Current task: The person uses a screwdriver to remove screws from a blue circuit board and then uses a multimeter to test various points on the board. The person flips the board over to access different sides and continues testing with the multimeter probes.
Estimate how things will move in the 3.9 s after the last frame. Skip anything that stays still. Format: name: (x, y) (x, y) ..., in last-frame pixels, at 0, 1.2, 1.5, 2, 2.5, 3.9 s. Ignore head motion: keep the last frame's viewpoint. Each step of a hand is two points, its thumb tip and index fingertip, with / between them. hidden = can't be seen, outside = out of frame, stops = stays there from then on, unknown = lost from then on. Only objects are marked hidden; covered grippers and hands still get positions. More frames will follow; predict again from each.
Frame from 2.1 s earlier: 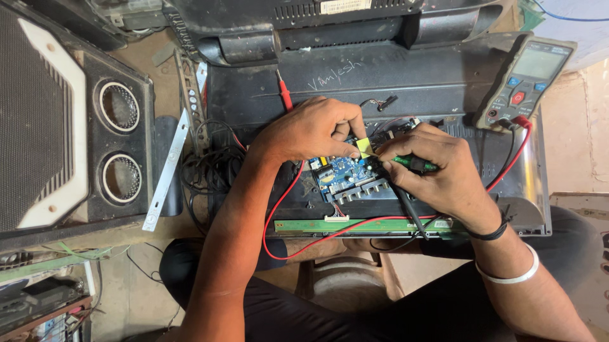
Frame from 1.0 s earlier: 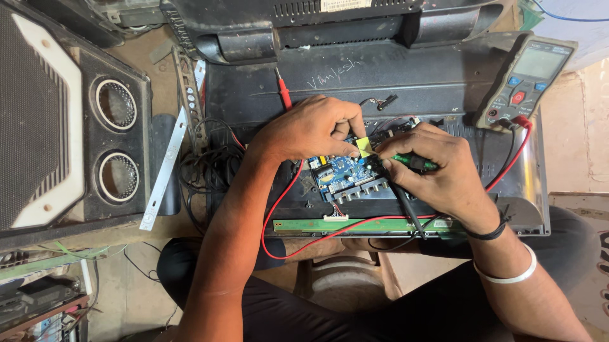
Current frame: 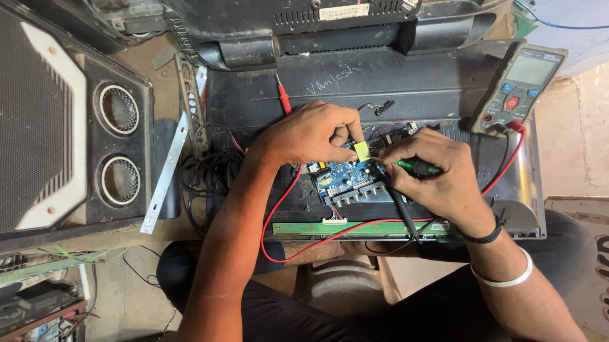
green-handled screwdriver: (407, 165) (402, 163) (403, 163) (416, 154) (420, 155) (413, 164)
left hand: (351, 161)/(355, 144) (350, 161)/(352, 146) (350, 162)/(352, 145) (350, 160)/(354, 144) (343, 151)/(356, 136) (350, 158)/(356, 146)
right hand: (389, 169)/(390, 160) (385, 170)/(384, 160) (387, 169)/(385, 159) (397, 158)/(395, 148) (401, 158)/(401, 150) (399, 167)/(396, 156)

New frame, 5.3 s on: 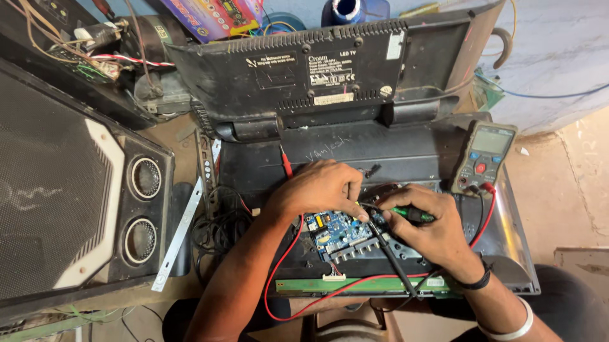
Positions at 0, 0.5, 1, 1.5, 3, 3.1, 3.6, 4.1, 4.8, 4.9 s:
green-handled screwdriver: (402, 211) (403, 212) (404, 214) (405, 214) (399, 197) (399, 197) (400, 199) (402, 200) (399, 214) (398, 212)
left hand: (362, 221)/(346, 200) (363, 222)/(343, 200) (362, 223)/(343, 202) (363, 222)/(343, 202) (378, 178)/(358, 178) (378, 178)/(356, 179) (377, 187)/(359, 186) (379, 184)/(356, 186) (373, 174)/(347, 174) (372, 175)/(347, 175)
right hand: (388, 215)/(385, 206) (387, 217)/(386, 208) (388, 216)/(387, 208) (388, 216)/(387, 209) (392, 206)/(398, 186) (392, 205)/(398, 188) (391, 203)/(395, 190) (392, 204)/(396, 191) (389, 218)/(386, 208) (389, 217)/(387, 208)

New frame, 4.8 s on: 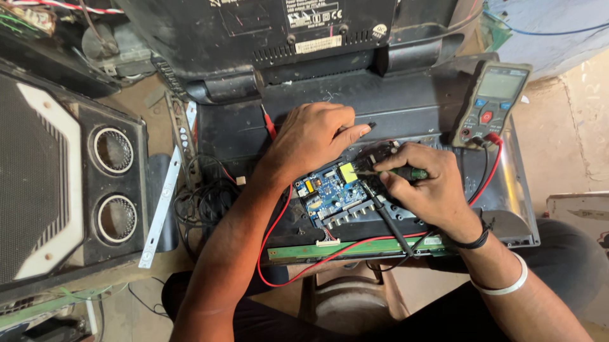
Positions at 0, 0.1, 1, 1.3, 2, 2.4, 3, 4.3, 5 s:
green-handled screwdriver: (397, 173) (396, 172) (416, 138) (414, 142) (416, 138) (416, 140) (415, 140) (403, 152) (412, 154)
left hand: (367, 130)/(338, 132) (367, 131)/(338, 133) (370, 146)/(374, 118) (369, 147)/(372, 135) (367, 146)/(356, 135) (361, 157)/(371, 148) (356, 156)/(370, 149) (362, 162)/(352, 157) (360, 161)/(351, 156)
right hand: (386, 178)/(383, 168) (386, 177)/(383, 167) (419, 135)/(413, 131) (417, 133)/(408, 135) (412, 130)/(412, 137) (411, 133)/(410, 137) (410, 133)/(408, 139) (393, 150)/(396, 149) (407, 142)/(408, 148)

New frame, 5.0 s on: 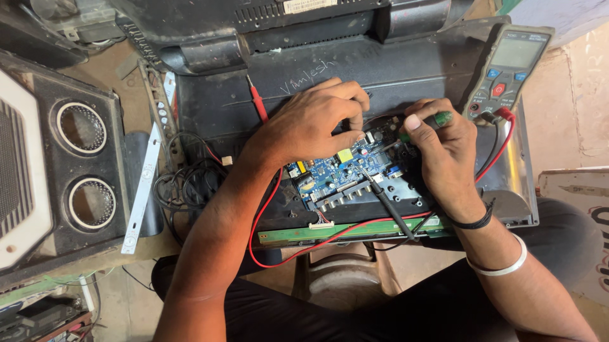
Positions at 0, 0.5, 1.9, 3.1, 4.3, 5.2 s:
left hand: (358, 140)/(348, 135) (358, 140)/(348, 134) (368, 138)/(360, 130) (355, 143)/(351, 134) (354, 142)/(347, 134) (348, 143)/(336, 139)
right hand: (410, 119)/(410, 126) (402, 124)/(405, 128) (403, 131)/(403, 129) (403, 130)/(404, 137) stops

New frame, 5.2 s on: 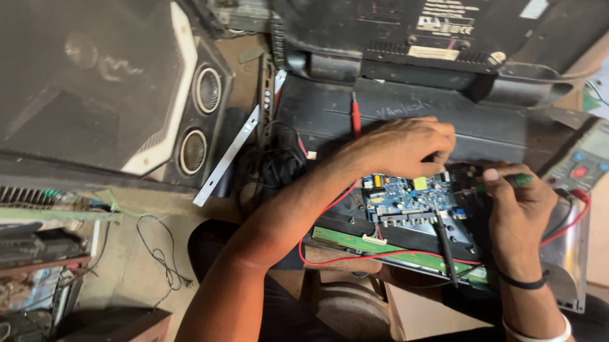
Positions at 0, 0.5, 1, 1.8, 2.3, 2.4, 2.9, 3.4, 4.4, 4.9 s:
green-handled screwdriver: (493, 185) (493, 184) (491, 186) (493, 177) (488, 178) (486, 178) (486, 175) (486, 175) (489, 187) (484, 185)
left hand: (435, 171)/(426, 163) (436, 165)/(428, 160) (435, 166)/(426, 160) (437, 169)/(432, 161) (438, 164)/(435, 158) (438, 164)/(437, 156) (438, 172)/(450, 145) (438, 172)/(442, 151) (428, 193)/(437, 155) (438, 189)/(436, 155)
right hand: (490, 174)/(485, 183) (492, 176)/(485, 180) (491, 175)/(484, 183) (491, 170)/(485, 172) (482, 167)/(482, 171) (481, 168)/(481, 171) (484, 164)/(481, 169) (489, 164)/(481, 169) (473, 182)/(478, 180) (473, 177)/(474, 177)

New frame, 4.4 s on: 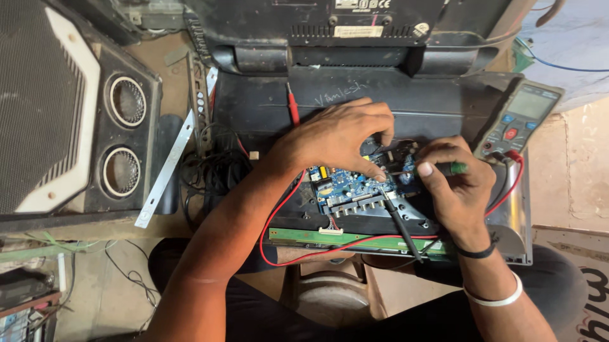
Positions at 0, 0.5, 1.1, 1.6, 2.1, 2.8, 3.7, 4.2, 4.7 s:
green-handled screwdriver: (431, 169) (427, 168) (441, 160) (462, 152) (462, 146) (462, 152) (462, 152) (450, 143) (443, 159)
blue circuit board: (361, 182) (361, 182) (361, 182) (361, 182) (365, 175) (365, 177) (368, 144) (370, 109) (397, 101)
left hand: (378, 184)/(379, 144) (386, 179)/(379, 143) (384, 166)/(386, 140) (386, 165)/(388, 138) (383, 168)/(394, 144) (388, 172)/(398, 148) (385, 135)/(390, 105) (377, 93)/(381, 40) (391, 91)/(382, 40)
right hand: (416, 166)/(420, 163) (416, 161)/(417, 161) (436, 151)/(440, 154) (463, 140)/(458, 148) (464, 141)/(463, 146) (464, 142)/(460, 151) (466, 145)/(462, 152) (434, 145)/(440, 131) (413, 156)/(432, 142)

